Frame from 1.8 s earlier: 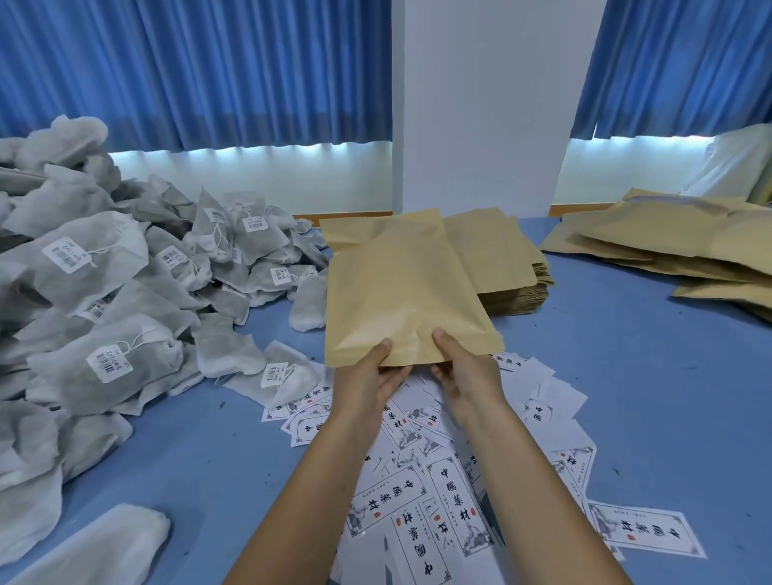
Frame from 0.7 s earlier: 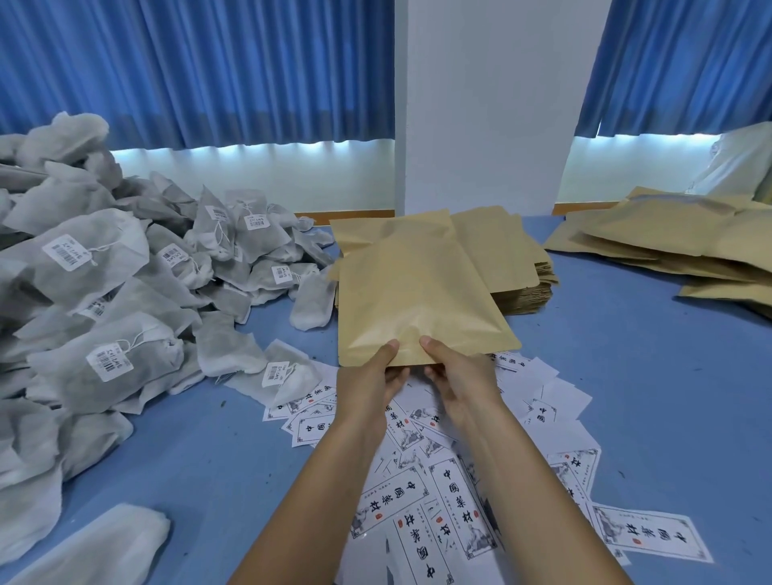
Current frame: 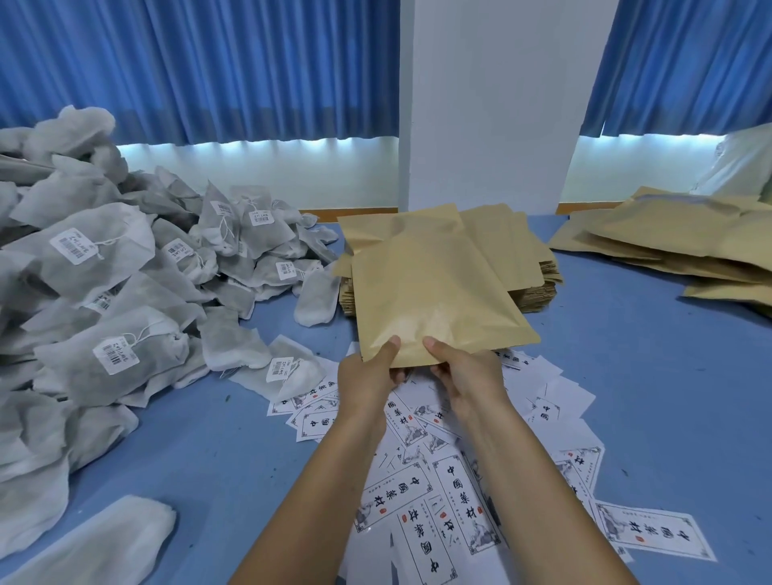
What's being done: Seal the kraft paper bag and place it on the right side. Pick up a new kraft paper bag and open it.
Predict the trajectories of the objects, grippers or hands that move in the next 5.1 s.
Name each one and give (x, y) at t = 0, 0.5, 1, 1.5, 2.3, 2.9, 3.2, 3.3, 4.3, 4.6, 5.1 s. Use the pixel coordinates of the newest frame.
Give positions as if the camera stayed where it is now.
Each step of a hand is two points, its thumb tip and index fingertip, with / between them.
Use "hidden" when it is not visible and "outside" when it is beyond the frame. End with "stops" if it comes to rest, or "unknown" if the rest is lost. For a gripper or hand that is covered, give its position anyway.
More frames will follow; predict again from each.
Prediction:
kraft paper bag: (432, 287) (431, 282) (421, 279) (424, 284) (586, 204) outside outside outside hidden hidden hidden
kraft paper bag: (502, 245) (502, 245) (502, 245) (502, 245) (502, 245) (502, 245) (502, 245) (502, 245) (428, 279) (393, 279) (383, 277)
left hand: (394, 339)/(392, 345) (384, 336)/(404, 360) (369, 336)/(388, 350) (375, 330)/(392, 337) (526, 300)/(525, 286) outside outside outside (394, 321)/(410, 309) (421, 349)/(414, 326) (401, 352)/(403, 335)
right hand: (424, 340)/(436, 331) (412, 346)/(420, 352) (464, 325)/(472, 335) (444, 334)/(453, 332) (584, 298)/(590, 285) outside outside outside (469, 301)/(461, 301) (418, 320)/(414, 319) (403, 347)/(398, 330)

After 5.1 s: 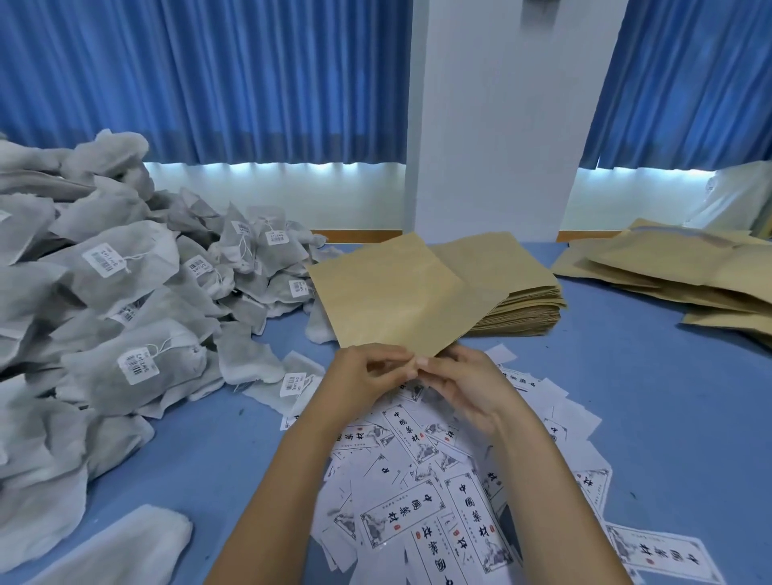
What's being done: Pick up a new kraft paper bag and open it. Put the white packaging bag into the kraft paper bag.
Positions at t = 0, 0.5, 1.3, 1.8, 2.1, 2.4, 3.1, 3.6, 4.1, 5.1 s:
kraft paper bag: (401, 297) (394, 293) (397, 293) (377, 293) (377, 297) (368, 298) (363, 263) (433, 283) (469, 279) (433, 263)
bunch of white sachets: (273, 373) (273, 373) (273, 373) (273, 373) (273, 373) (273, 373) (273, 373) (278, 370) (387, 417) hidden
left hand: (415, 370)/(416, 354) (400, 358)/(413, 361) (415, 368)/(413, 347) (394, 351)/(393, 361) (396, 358)/(399, 366) (395, 351)/(390, 350) (319, 347)/(355, 304) (334, 385)/(298, 365) (404, 378)/(432, 352) (412, 310)/(410, 309)
right hand: (416, 364)/(412, 348) (413, 363)/(406, 346) (416, 363)/(409, 355) (412, 356)/(400, 360) (414, 358)/(406, 370) (409, 365)/(403, 372) (443, 358)/(429, 307) (461, 337)/(456, 333) (475, 329)/(468, 326) (445, 362)/(461, 288)

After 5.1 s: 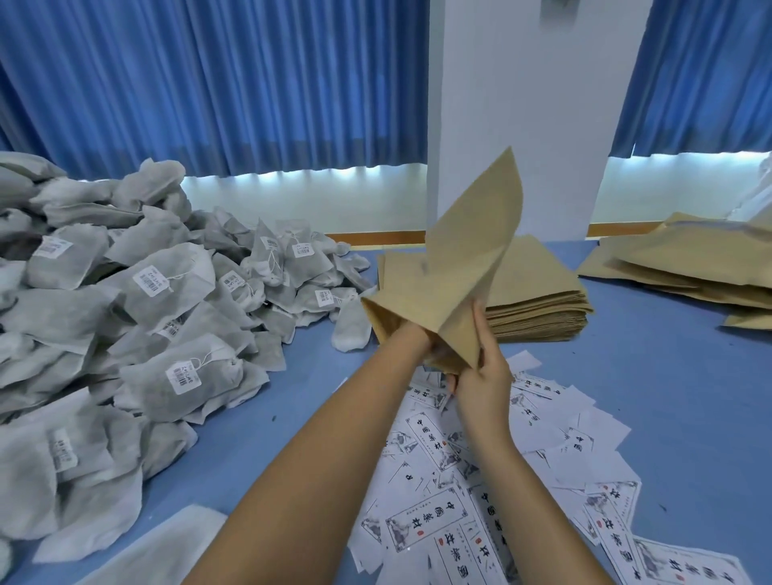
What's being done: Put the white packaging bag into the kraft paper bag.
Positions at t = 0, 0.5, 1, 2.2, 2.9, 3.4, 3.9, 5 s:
kraft paper bag: (456, 268) (472, 258) (488, 249) (469, 273) (500, 286) (492, 284) (428, 299) (484, 308)
bunch of white sachets: (343, 315) (343, 315) (343, 315) (349, 340) (427, 345) (480, 359) hidden hidden

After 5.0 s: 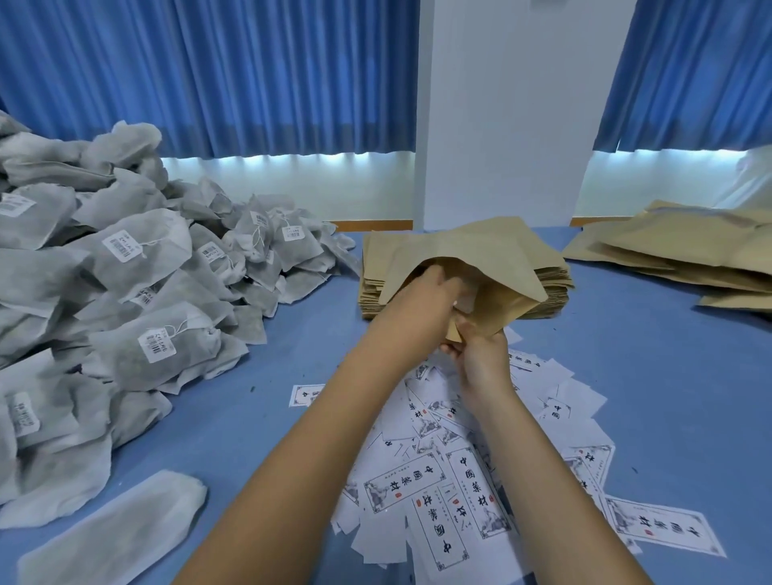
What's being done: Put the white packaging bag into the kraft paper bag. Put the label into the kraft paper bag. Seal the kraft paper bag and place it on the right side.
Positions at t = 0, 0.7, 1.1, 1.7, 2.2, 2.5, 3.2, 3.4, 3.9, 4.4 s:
kraft paper bag: (467, 277) (452, 271) (437, 273) (421, 279) (429, 298) (418, 300) stops
white printed label: (466, 299) (471, 296) (462, 284) hidden hidden hidden hidden hidden hidden hidden
left hand: (444, 303)/(457, 283) (421, 298)/(438, 301) (439, 274)/(440, 271) (436, 318)/(450, 312) (463, 351)/(462, 389) (403, 331)/(407, 343) (393, 332)/(397, 356) (397, 336)/(402, 358) stops
right hand: (456, 319)/(451, 310) (446, 328)/(443, 315) (433, 334)/(431, 320) (424, 339)/(429, 333) (475, 316)/(458, 317) (461, 319)/(451, 319) (475, 326)/(477, 338) (489, 323)/(482, 338) (467, 327)/(472, 337) (460, 329)/(464, 341)

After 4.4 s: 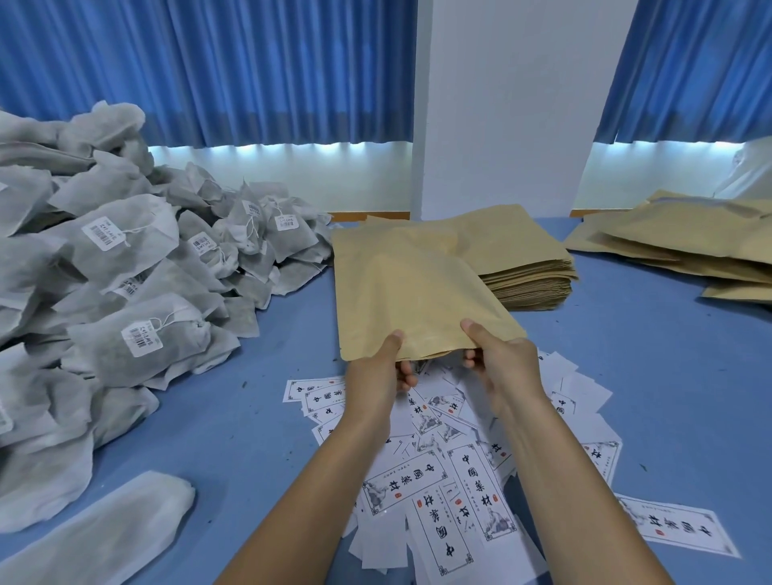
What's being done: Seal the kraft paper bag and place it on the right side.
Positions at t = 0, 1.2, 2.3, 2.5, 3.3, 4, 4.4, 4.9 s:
kraft paper bag: (415, 293) (413, 297) (413, 295) (417, 296) (437, 290) (436, 292) (433, 292) (428, 292)
left hand: (400, 332)/(406, 353) (398, 336)/(394, 331) (405, 337)/(400, 330) (408, 338)/(402, 332) (404, 335)/(409, 346) stops
right hand: (461, 322)/(466, 333) (463, 325)/(469, 329) (433, 334)/(439, 334) (436, 334)/(441, 335) (410, 345)/(416, 352) (421, 338)/(423, 340) (431, 332)/(435, 325) (448, 329)/(449, 324)

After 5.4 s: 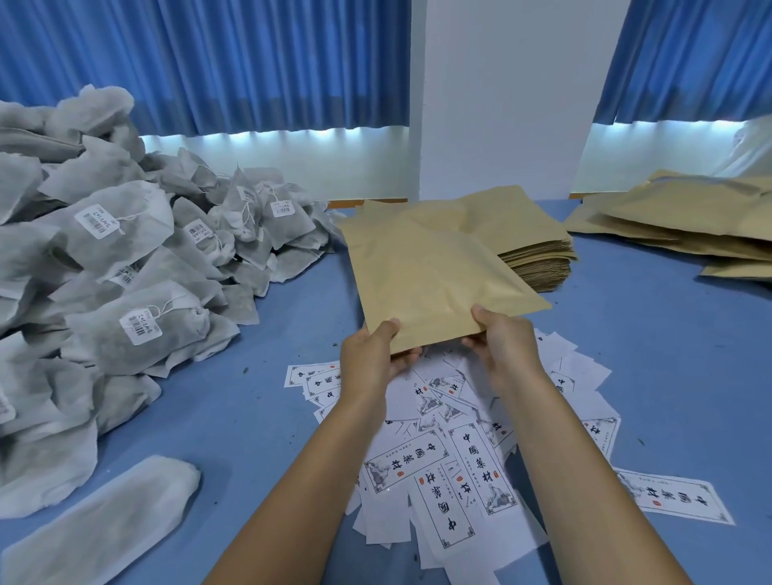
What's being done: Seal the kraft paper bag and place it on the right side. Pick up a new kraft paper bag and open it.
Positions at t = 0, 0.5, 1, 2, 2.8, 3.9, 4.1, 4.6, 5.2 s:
kraft paper bag: (428, 277) (659, 223) outside outside hidden hidden hidden hidden hidden
kraft paper bag: (504, 218) (504, 218) (504, 218) (504, 218) (425, 245) (382, 237) (379, 244) (368, 252) (383, 256)
left hand: (394, 321)/(400, 325) (534, 293)/(547, 272) outside (503, 281)/(498, 229) (430, 307)/(431, 293) (421, 314)/(415, 289) (406, 306)/(412, 303) (395, 298)/(403, 300) (382, 304)/(378, 310)
right hand: (472, 312)/(472, 313) (674, 300)/(678, 291) outside (660, 303)/(640, 297) (448, 295)/(449, 290) (425, 313)/(416, 305) (418, 306)/(410, 308) (413, 310)/(400, 305) (408, 313)/(406, 323)

